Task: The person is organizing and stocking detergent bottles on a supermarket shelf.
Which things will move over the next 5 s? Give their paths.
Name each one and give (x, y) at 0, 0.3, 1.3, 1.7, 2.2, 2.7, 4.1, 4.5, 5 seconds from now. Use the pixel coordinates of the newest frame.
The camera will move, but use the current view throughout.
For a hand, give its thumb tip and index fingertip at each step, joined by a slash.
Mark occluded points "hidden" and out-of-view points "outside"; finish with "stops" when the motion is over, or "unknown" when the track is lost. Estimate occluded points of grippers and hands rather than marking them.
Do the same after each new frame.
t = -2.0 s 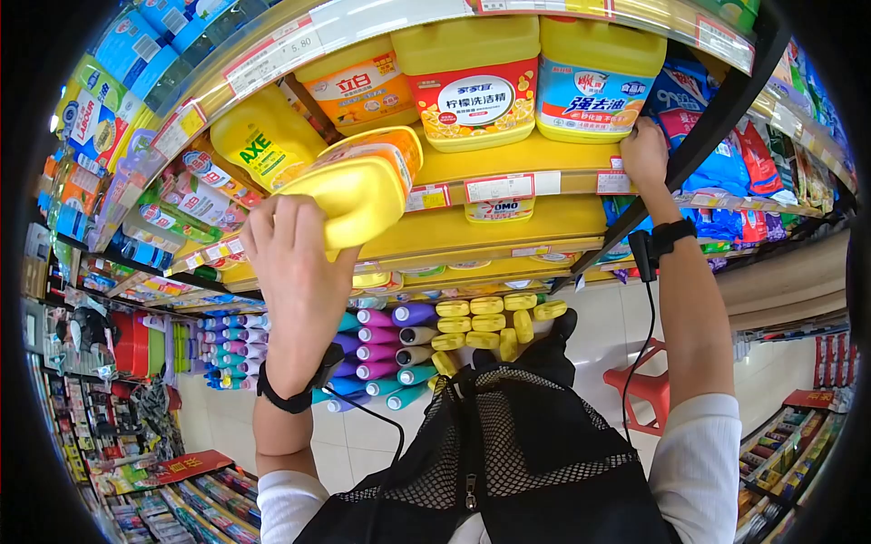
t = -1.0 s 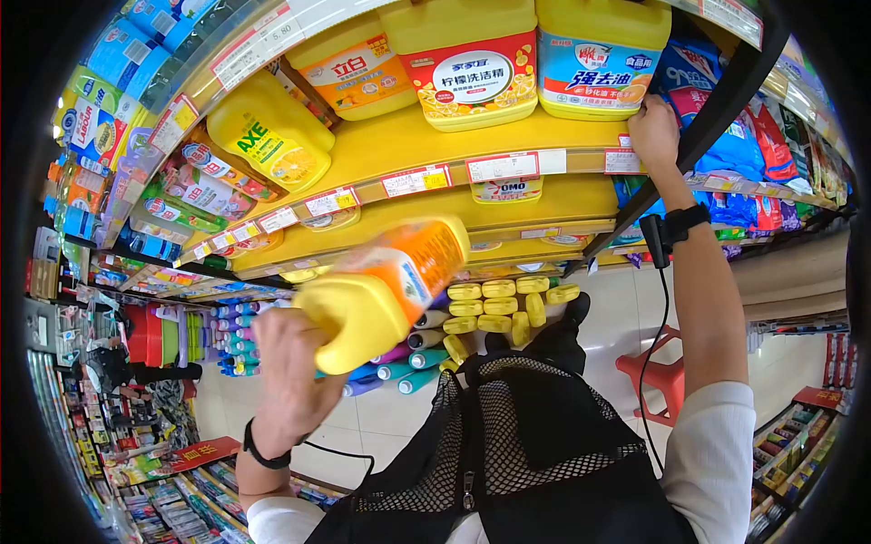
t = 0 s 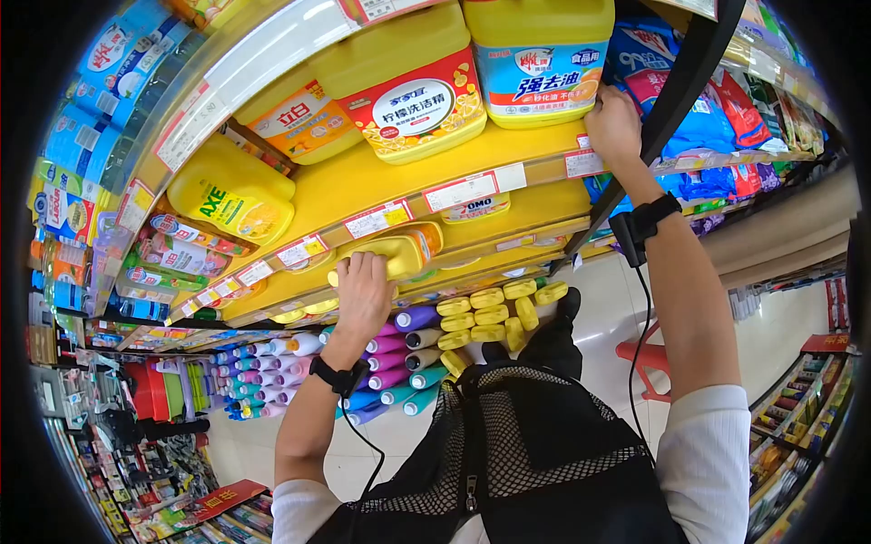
yellow detergent jug with orange label: (392, 253) (397, 242) (406, 229) (409, 230) (417, 231) (437, 223) (466, 213) stops
yellow detergent jug with blue label: (540, 61) (540, 61) (540, 61) (540, 61) (540, 61) (540, 61) (540, 61) (538, 62) (512, 61)
yellow OMO jug with red cap: (476, 208) (476, 208) (476, 208) (476, 208) (476, 208) (504, 202) (538, 194) stops
left hand: (393, 283)/(384, 260) (391, 266)/(383, 240) (389, 225)/(373, 213) (357, 222)/(353, 214) (361, 219)/(352, 209) (399, 212)/(381, 199) (357, 220)/(337, 203) (371, 222)/(336, 205) (374, 222)/(337, 205)
right hand: (596, 102)/(595, 90) (598, 100)/(595, 88) (596, 101)/(595, 90) (595, 102)/(594, 90) (594, 102)/(596, 91) (594, 103)/(595, 90) (597, 102)/(594, 92) (594, 103)/(587, 87) (575, 105)/(568, 88)

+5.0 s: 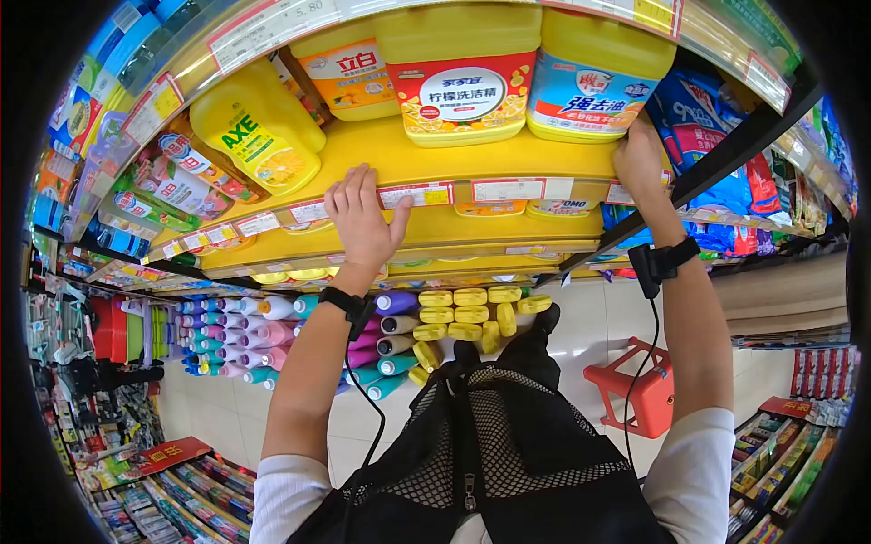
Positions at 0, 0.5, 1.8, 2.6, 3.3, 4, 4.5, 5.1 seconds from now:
yellow detergent jug with red lemon label: (460, 78) (403, 85) (383, 92) (367, 100) stops
yellow detergent jug with blue label: (595, 82) (546, 76) (532, 80) (519, 81) stops
right hand: (624, 136)/(622, 118) (593, 136)/(588, 113) (588, 135)/(575, 117) (592, 138)/(578, 114) (583, 194)/(576, 171) (576, 218)/(588, 197) (572, 199)/(577, 176) (577, 194)/(580, 178)

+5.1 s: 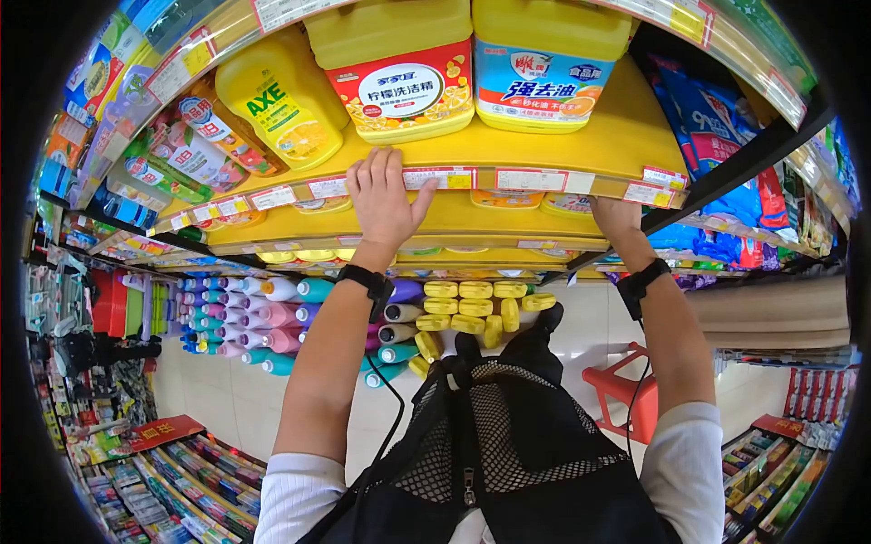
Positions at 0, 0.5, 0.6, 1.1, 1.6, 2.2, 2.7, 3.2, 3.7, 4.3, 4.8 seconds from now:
yellow OMO jug with red cap: (572, 204) (573, 205) (573, 206) (575, 206) (576, 206) (588, 207) (591, 222) (616, 268) (685, 290) (713, 214) (694, 141)
right hand: (591, 191)/(595, 175) (585, 190)/(588, 167) (583, 190)/(587, 165) (576, 185)/(584, 154) (577, 193)/(583, 161) (589, 236)/(610, 206) (603, 233)/(614, 206) (625, 286)/(642, 259) (695, 320)/(736, 296) (734, 239)/(773, 206) (716, 179)/(741, 146)

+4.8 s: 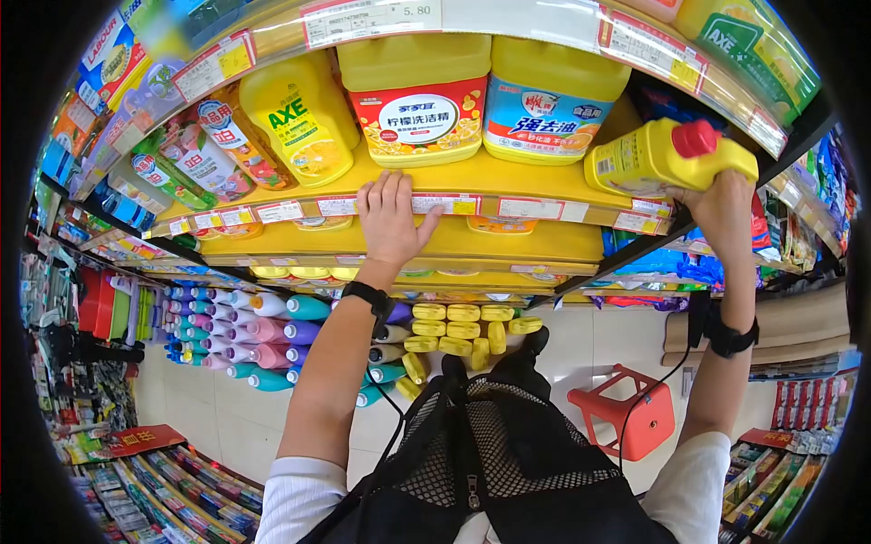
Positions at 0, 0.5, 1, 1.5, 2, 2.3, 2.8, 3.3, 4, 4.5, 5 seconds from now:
yellow detergent jug with red lemon label: (416, 102) (416, 102) (416, 102) (416, 102) (416, 102) (416, 102) (416, 102) (426, 103) (426, 97) (430, 95) (436, 135)
yellow OMO jug with red cap: (659, 159) (637, 138) (637, 133) (634, 129) (652, 141) stops
left hand: (437, 205)/(407, 175) (436, 205)/(406, 175) (436, 206)/(406, 175) (435, 205)/(404, 175) (437, 206)/(406, 177) (437, 207)/(408, 177) (444, 202)/(423, 168) (481, 85)/(444, 32) (505, 73)/(462, 14) (501, 112)/(468, 50) (453, 174)/(481, 86)
right hand: (677, 192)/(700, 158) (653, 138)/(670, 88) (659, 139)/(673, 86) (652, 135)/(672, 85) (661, 185)/(664, 188) (647, 185)/(648, 195) (650, 192)/(650, 201) stops

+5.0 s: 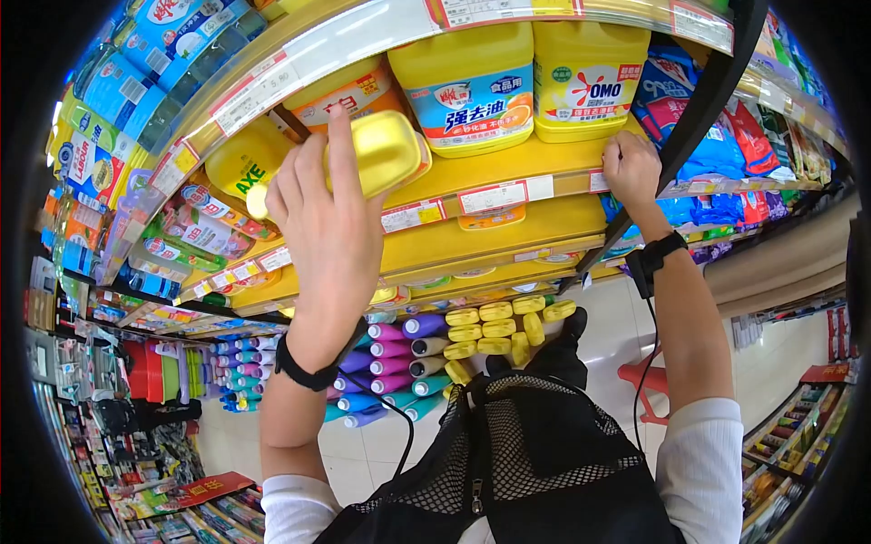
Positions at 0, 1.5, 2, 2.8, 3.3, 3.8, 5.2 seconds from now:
yellow detergent jug with red lemon label: (361, 159) (413, 291) (408, 258) (415, 238) (420, 240) hidden (490, 225)
left hand: (373, 191)/(343, 114) (418, 325)/(411, 311) (412, 284)/(403, 266) (420, 247)/(396, 211) (416, 236)/(400, 215) (410, 222)/(403, 202) (502, 237)/(493, 223)

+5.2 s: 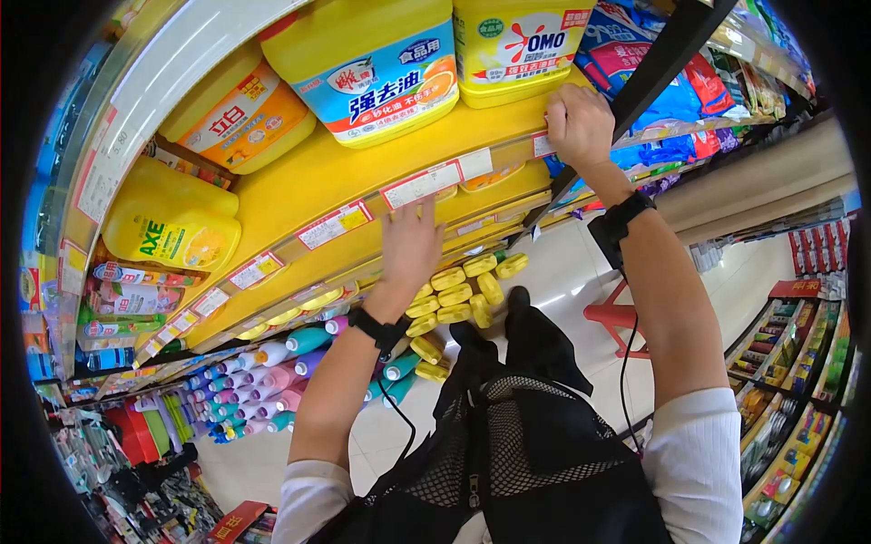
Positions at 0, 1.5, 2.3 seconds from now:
yellow detergent jug with blue label: (373, 75) (373, 75) (282, 125)
yellow OMO jug with red cap: (521, 41) (520, 32) (400, 63)
left hand: (445, 219)/(431, 205) (268, 196)/(271, 199) (259, 204)/(239, 199)
right hand: (554, 99)/(561, 109) (546, 88)/(562, 45) (500, 123)/(486, 65)

